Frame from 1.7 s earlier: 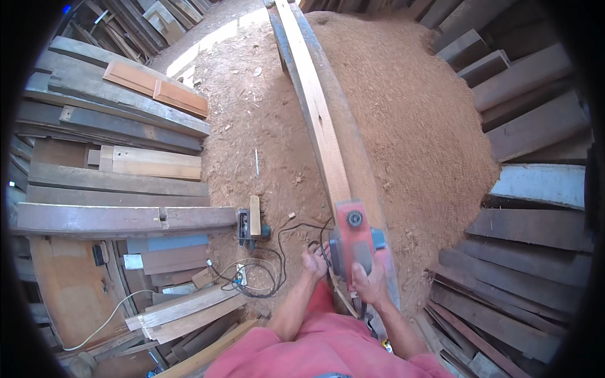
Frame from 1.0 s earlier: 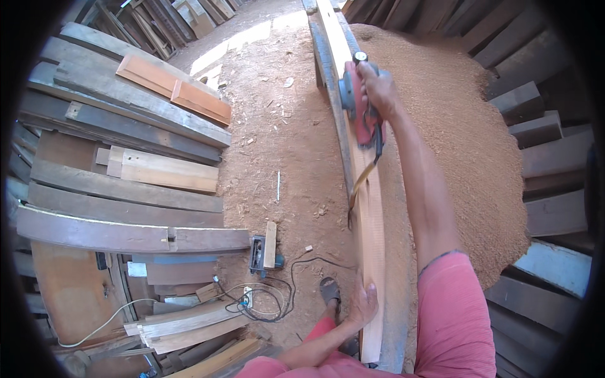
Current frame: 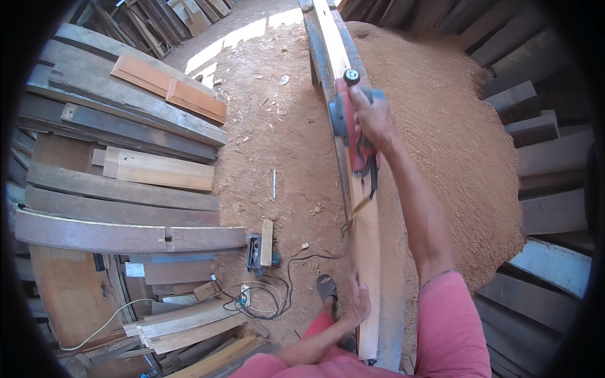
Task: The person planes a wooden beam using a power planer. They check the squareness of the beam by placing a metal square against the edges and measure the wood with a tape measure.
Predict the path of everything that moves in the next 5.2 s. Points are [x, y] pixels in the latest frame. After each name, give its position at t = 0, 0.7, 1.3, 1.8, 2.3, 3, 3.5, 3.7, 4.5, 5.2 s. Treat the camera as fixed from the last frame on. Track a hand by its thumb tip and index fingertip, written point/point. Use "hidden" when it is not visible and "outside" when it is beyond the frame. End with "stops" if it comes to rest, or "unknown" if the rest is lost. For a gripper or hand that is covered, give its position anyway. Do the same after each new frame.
red and teal electric planer: [357, 123] [372, 268] [371, 358] [373, 223] [377, 349] [380, 313] outside [367, 359] [402, 369] [390, 359]
long pale wooden beam: [359, 175] [359, 175] [359, 175] [359, 175] [359, 175] [359, 175] [359, 175] [359, 175] [361, 204] [363, 201]
left hand: [365, 288]/[354, 268] [337, 267]/[341, 257] [302, 316]/[320, 315] [305, 297]/[321, 296] [327, 326]/[329, 329] [321, 321]/[324, 321] [329, 334]/[328, 331] [328, 331]/[328, 334] [375, 317]/[348, 294] [374, 321]/[364, 297]
right hand: [353, 90]/[354, 113] [374, 248]/[372, 258] [362, 355]/[365, 350] [369, 188]/[368, 208] [373, 338]/[372, 335] [382, 291]/[378, 289] outside [362, 352]/[364, 344] [404, 357]/[399, 355] [389, 355]/[383, 356]

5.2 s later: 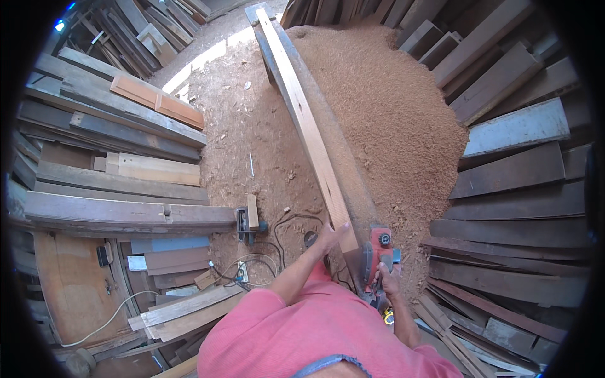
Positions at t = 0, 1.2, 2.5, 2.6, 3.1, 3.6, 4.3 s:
long pale wooden beam: [307, 128] [354, 159] [248, 111] [240, 108] [219, 109] [149, 99] [217, 34]
metal try square: hidden hidden [256, 199] [259, 205] [321, 217] [260, 155] [187, 143]
left hand: [349, 223]/[336, 210] [325, 217]/[319, 214] [287, 202]/[289, 202] [284, 207]/[286, 208] [333, 214]/[327, 222] [280, 168]/[277, 170] [180, 164]/[182, 161]
right hand: [381, 263]/[377, 269] [394, 342]/[397, 346] [351, 239]/[367, 222] [344, 243]/[366, 229] [336, 248]/[359, 236] [309, 230]/[373, 172] [198, 162]/[298, 18]

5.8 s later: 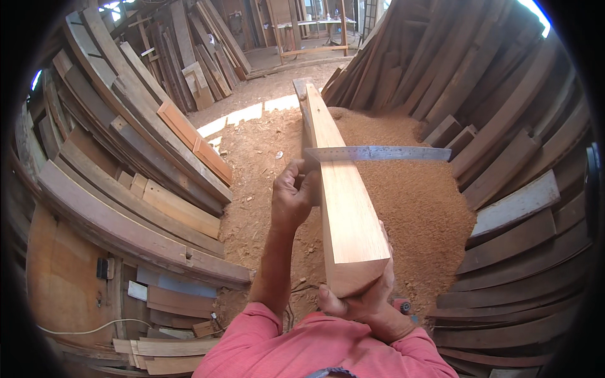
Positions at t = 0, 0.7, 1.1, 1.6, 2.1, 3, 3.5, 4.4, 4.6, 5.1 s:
long pale wooden beam: [337, 170] [339, 166] [336, 156] [343, 151] [347, 147] [378, 137] [380, 139] [326, 134] [324, 135] [349, 164]
metal try square: [354, 153] [356, 144] [342, 119] [348, 118] [343, 107] [274, 151] [292, 212] hidden hidden [330, 229]
left hand: [316, 171]/[317, 166] [314, 161]/[315, 158] [315, 129]/[315, 128] [319, 127]/[320, 129] [319, 115]/[319, 114] [272, 178]/[270, 179] [273, 205]/[281, 205] [313, 205]/[319, 196] [321, 220]/[323, 206] [346, 231]/[346, 208]
right hand: [322, 286]/[381, 240] [328, 291]/[387, 240] [338, 308]/[398, 252] [363, 294]/[428, 238] [383, 269]/[447, 224] [435, 229]/[487, 188] [411, 233]/[464, 170] [341, 244]/[425, 176] [344, 242]/[420, 177] [358, 284]/[426, 232]

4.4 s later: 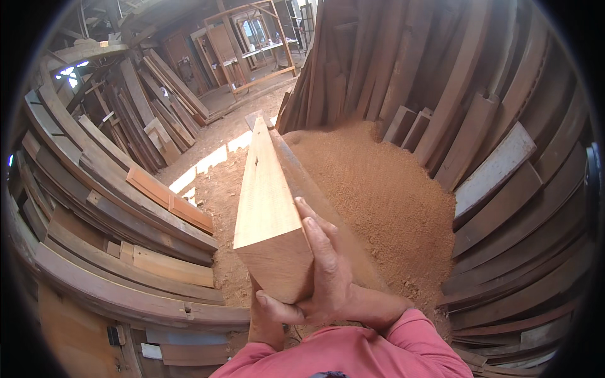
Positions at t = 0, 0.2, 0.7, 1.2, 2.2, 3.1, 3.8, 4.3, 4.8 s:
red and teal electric planer: [394, 318] [394, 318] [394, 318] [394, 318] [394, 318] [388, 330] [405, 329] [403, 325] [374, 318]
long pale wooden beam: [263, 175] [261, 176] [299, 193] [306, 211] [311, 203] [314, 211] [320, 228] [324, 241] [324, 241]
metal try square: hidden hidden [289, 263] [309, 289] [334, 288] [340, 285] [353, 317] hidden hidden
left hand: [269, 245]/[274, 234] [277, 258]/[280, 243] [302, 262]/[302, 238] [316, 279]/[327, 276] [347, 292]/[345, 289] [363, 291]/[349, 288] [365, 319]/[357, 314] [353, 319]/[353, 317] [358, 324]/[360, 321]
right hand: [266, 288]/[318, 213] [266, 286]/[313, 215] [311, 314]/[359, 255] [341, 335]/[359, 295] [370, 320]/[385, 308] [395, 305]/[404, 297] [399, 336]/[401, 332] [409, 328]/[404, 330] [376, 334]/[378, 338]

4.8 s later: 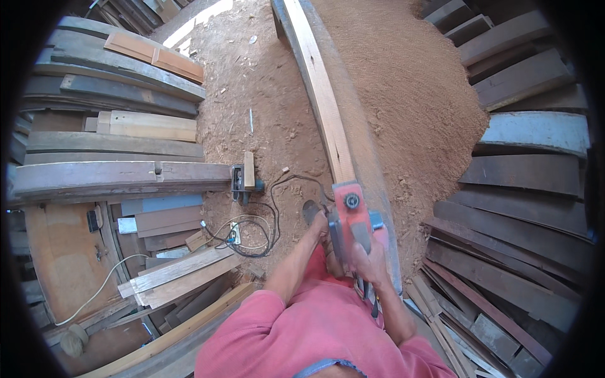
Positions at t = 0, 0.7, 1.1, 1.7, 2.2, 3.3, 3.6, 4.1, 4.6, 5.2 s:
red and teal electric planer: [358, 229] [308, 59] [317, 92] [357, 245] [323, 127] [362, 226] [357, 197] [334, 92] [369, 236] [337, 119]
left hand: [338, 211]/[341, 207] [341, 223]/[339, 212] [335, 193]/[338, 197] [334, 206]/[338, 208] [339, 212]/[341, 214] [332, 196]/[337, 194] [338, 205]/[341, 197] [332, 197]/[335, 204] [333, 196]/[338, 199] [334, 203]/[337, 205]
right hand: [354, 241]/[355, 243] [312, 52]/[314, 65] [323, 76]/[323, 91] [355, 260]/[358, 253] [326, 125]/[329, 139] [358, 242]/[361, 236] [351, 212]/[354, 212] [327, 72]/[332, 94] [363, 248]/[365, 246] [336, 119]/[339, 131]

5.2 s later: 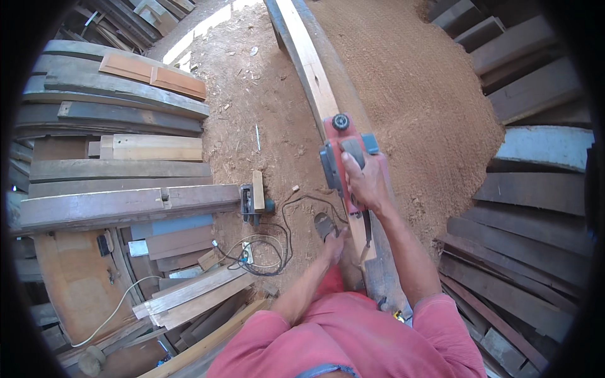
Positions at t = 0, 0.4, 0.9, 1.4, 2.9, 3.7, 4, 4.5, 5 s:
red and teal electric planer: [347, 163] [322, 75] [343, 159] [369, 260] [294, 31] [326, 105] [302, 40] [333, 127] [370, 254]
left hand: [345, 228]/[349, 229] [348, 232]/[346, 234] [353, 249]/[353, 254] [357, 282]/[357, 275] [358, 204]/[339, 186] [340, 213]/[340, 205] [353, 202]/[340, 190] [336, 195]/[344, 191] [315, 244]/[326, 253]
right hand: [345, 155]/[349, 164] [316, 51]/[319, 65] [343, 144]/[345, 162] [364, 279]/[369, 270] [287, 8]/[293, 23] [323, 99]/[327, 111] [292, 20]/[300, 38] [331, 115]/[338, 133] [367, 272]/[370, 267]

